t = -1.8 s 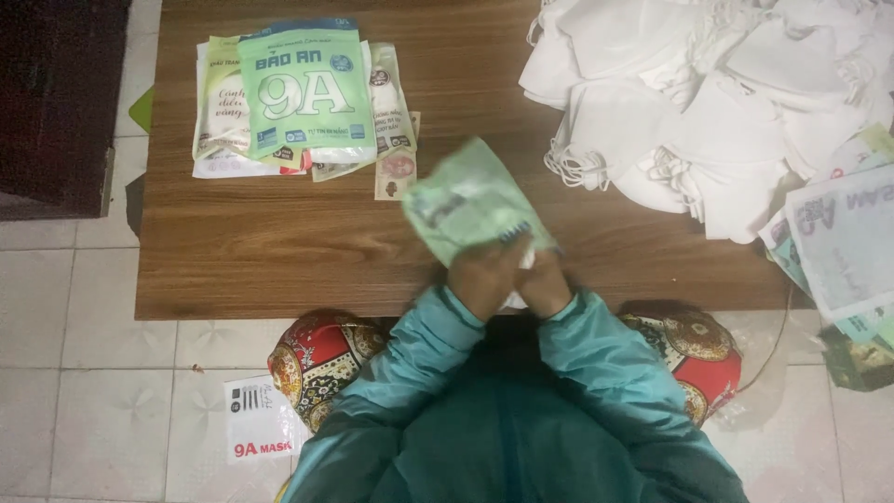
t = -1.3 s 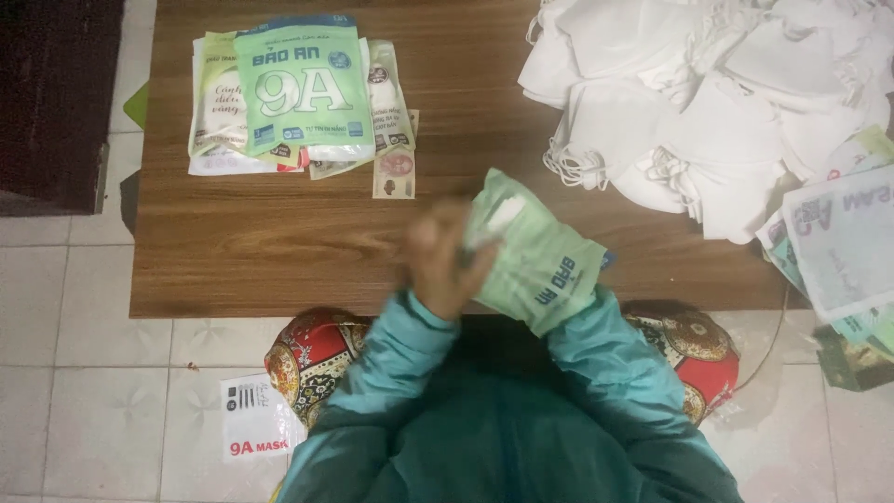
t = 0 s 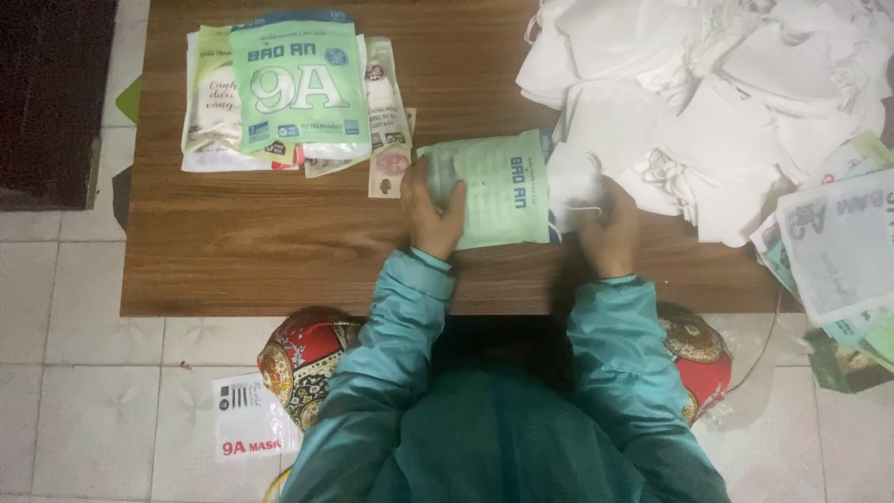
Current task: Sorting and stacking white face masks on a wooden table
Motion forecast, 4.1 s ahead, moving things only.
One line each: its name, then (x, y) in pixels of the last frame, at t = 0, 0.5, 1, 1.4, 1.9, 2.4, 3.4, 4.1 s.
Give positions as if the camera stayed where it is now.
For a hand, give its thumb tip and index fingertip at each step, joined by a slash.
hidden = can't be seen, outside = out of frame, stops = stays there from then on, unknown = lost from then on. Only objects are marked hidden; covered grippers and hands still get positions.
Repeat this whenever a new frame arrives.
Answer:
green Bao An mask pouch: (487, 189) (488, 193) (481, 183) (487, 187) (477, 139) (467, 96) stops
pink banknote: (390, 158) (390, 158) (390, 158) (390, 158) (390, 158) (390, 158) (238, 218) (226, 217)
stack of white face masks: (576, 186) (564, 215) (581, 214) (592, 229) (550, 219) stops
left hand: (460, 179)/(422, 151) (477, 198)/(470, 170) (495, 200)/(493, 174) (511, 264)/(497, 192) (513, 162)/(486, 128) (518, 141)/(476, 105) (318, 219)/(278, 206) (515, 226)/(520, 220)
right hand: (581, 207)/(599, 175) (584, 211)/(591, 198) (595, 216)/(595, 211) (601, 252)/(611, 182) (579, 247)/(584, 194) (581, 253)/(583, 217) (560, 271)/(548, 220) (558, 260)/(545, 209)

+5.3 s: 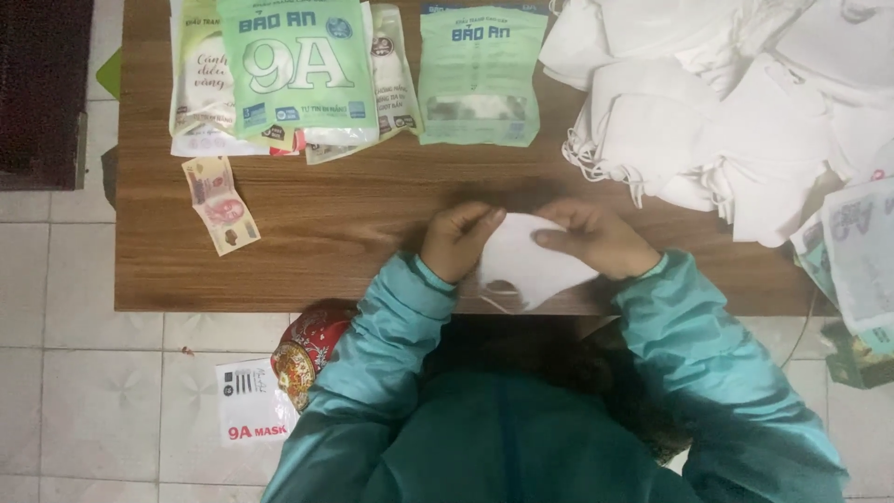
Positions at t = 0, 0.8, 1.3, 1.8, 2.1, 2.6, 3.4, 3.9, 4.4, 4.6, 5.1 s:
stack of white face masks: (531, 257) (508, 211) (492, 195) (491, 202) (486, 197) (495, 195) (507, 236) (511, 209) (507, 207) (494, 216) (507, 210)
white face mask: (643, 137) (639, 144) (629, 149) (619, 167) (611, 169) (546, 241) (514, 240) hidden hidden hidden hidden
left hand: (501, 216)/(508, 215) (486, 188)/(493, 181) (465, 181)/(473, 173) (468, 189)/(476, 181) (465, 188)/(472, 179) (472, 191)/(480, 182) (480, 195)/(487, 193) (448, 178)/(459, 175) (456, 182)/(468, 176) stops
right hand: (538, 236)/(529, 222) (658, 131)/(668, 104) (647, 144)/(659, 125) (643, 157)/(645, 122) (638, 146)/(639, 137) (557, 198)/(550, 188) (516, 226)/(515, 194) (579, 201)/(574, 191) (560, 187)/(556, 185) (535, 195)/(528, 186) (533, 195)/(538, 195)

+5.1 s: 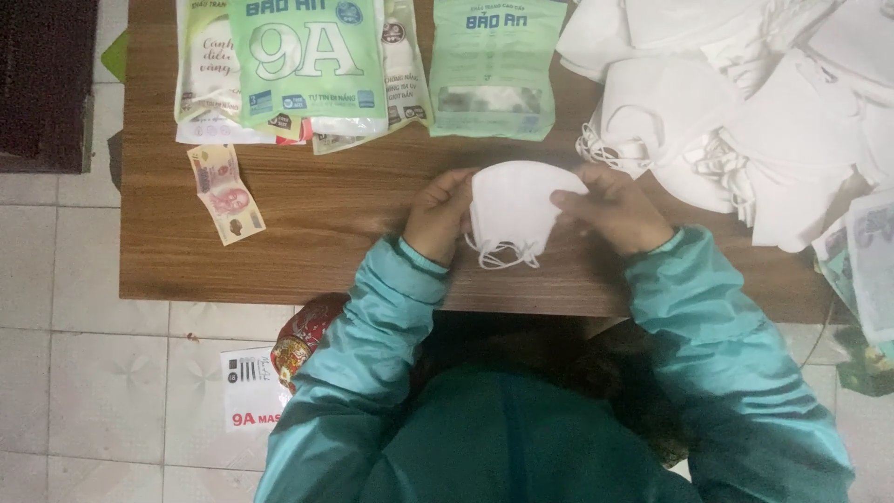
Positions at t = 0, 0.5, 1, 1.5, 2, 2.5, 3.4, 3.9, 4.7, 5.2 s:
stack of white face masks: (521, 208) (518, 207) (513, 209) (503, 205) (503, 208) (491, 202) (510, 222) (510, 222) (521, 211) (517, 210)
white face mask: hidden (650, 107) (650, 107) (621, 132) (622, 131) (576, 174) hidden hidden hidden hidden
white face mask: hidden hidden hidden hidden hidden (635, 123) (615, 139) (620, 142) (541, 200) hidden
left hand: (475, 175)/(486, 173) (470, 173)/(489, 165) (484, 196)/(495, 181) (479, 192)/(491, 180) (478, 193)/(492, 183) (489, 187)/(488, 172) (477, 190)/(474, 152) (482, 200)/(491, 173) (479, 173)/(501, 174) (472, 169)/(489, 174)
right hand: (549, 195)/(554, 194) (542, 197)/(548, 201) (682, 131)/(716, 81) (637, 127)/(661, 132) (637, 151)/(662, 104) (601, 178)/(602, 152) (657, 152)/(672, 125) (650, 155)/(669, 137) (570, 172)/(570, 161) (561, 166)/(556, 160)

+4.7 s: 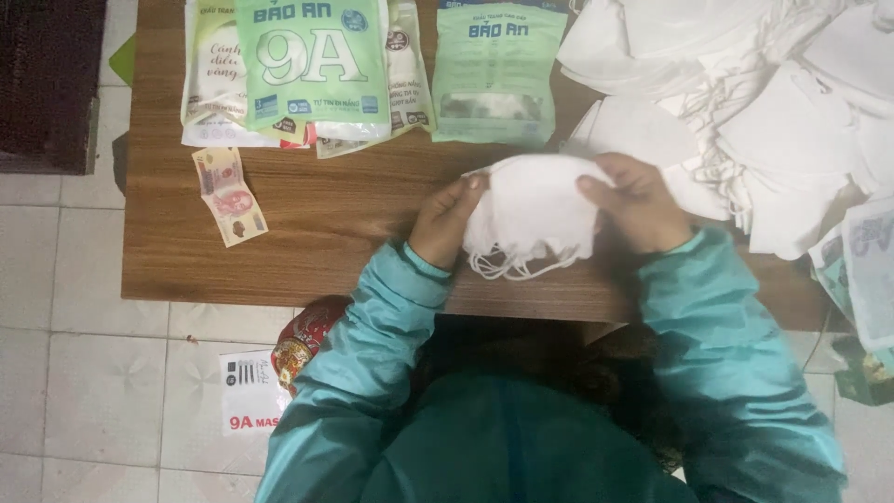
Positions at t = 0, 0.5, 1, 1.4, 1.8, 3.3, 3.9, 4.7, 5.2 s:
stack of white face masks: (522, 215) (518, 214) (515, 218) (509, 217) stops
white face mask: (636, 133) (636, 133) (636, 133) (615, 147) (612, 150) hidden hidden hidden hidden
white face mask: hidden hidden hidden hidden hidden (593, 166) (595, 204) (595, 193) (592, 193)
left hand: (481, 178)/(502, 179) (474, 173)/(491, 178) (502, 191)/(505, 179) (486, 200)/(495, 184) (483, 195)/(491, 186) (486, 186)/(492, 190) stops
right hand: (571, 177)/(571, 166) (562, 171)/(557, 166) (551, 179)/(547, 181) (635, 141)/(666, 111) (665, 133)/(662, 130) (628, 155)/(628, 140) (621, 176)/(619, 163) (614, 173)/(629, 160) (609, 190)/(614, 173)

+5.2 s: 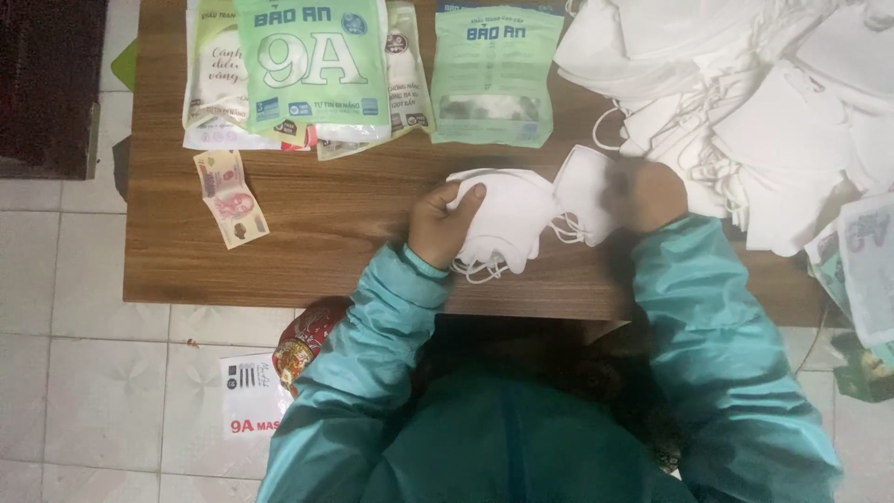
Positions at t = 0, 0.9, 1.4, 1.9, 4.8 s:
stack of white face masks: (503, 217) (509, 226) (514, 237) (508, 224) (516, 199)
white face mask: (588, 193) (535, 240) hidden hidden hidden
left hand: (484, 188)/(489, 193) (486, 188)/(489, 193) (506, 207)/(504, 201) (482, 194)/(475, 162) (490, 178)/(495, 162)
right hand: (604, 189)/(609, 172) (562, 229)/(548, 220) (550, 216)/(555, 197) (604, 186)/(621, 159) outside

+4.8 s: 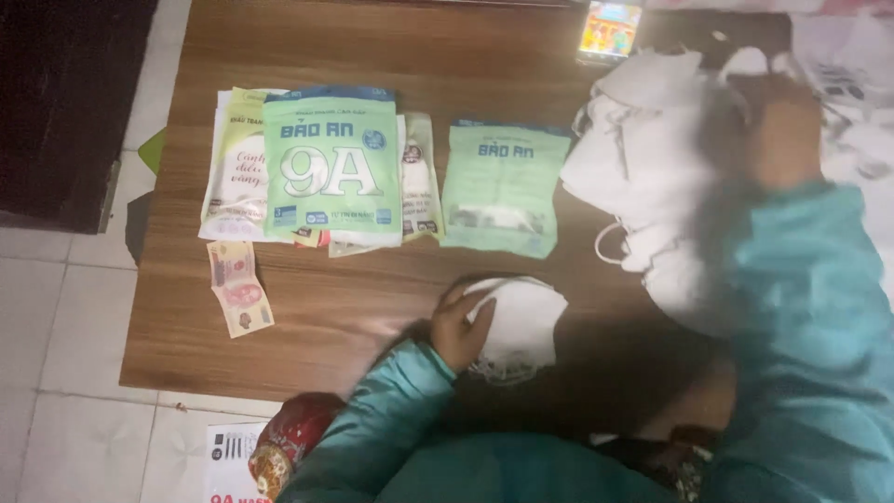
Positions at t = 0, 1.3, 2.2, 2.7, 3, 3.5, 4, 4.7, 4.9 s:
white face mask: hidden (730, 264) (730, 264) (731, 259) (730, 266) (603, 327) (598, 316) (541, 321) hidden
left hand: (490, 300)/(497, 285) (499, 308)/(504, 297) (503, 315)/(510, 306) (502, 318)/(510, 309) (503, 318)/(511, 310) (501, 314)/(508, 304) (499, 312)/(507, 303) (521, 324)/(514, 305) (492, 307)/(494, 295)
right hand: (724, 113)/(702, 69) (738, 302)/(777, 272) (729, 303)/(753, 282) (743, 301)/(749, 285) (740, 290)/(742, 298) (621, 312)/(637, 282) (604, 295)/(615, 259) (546, 319)/(546, 312) (574, 308)/(576, 290)

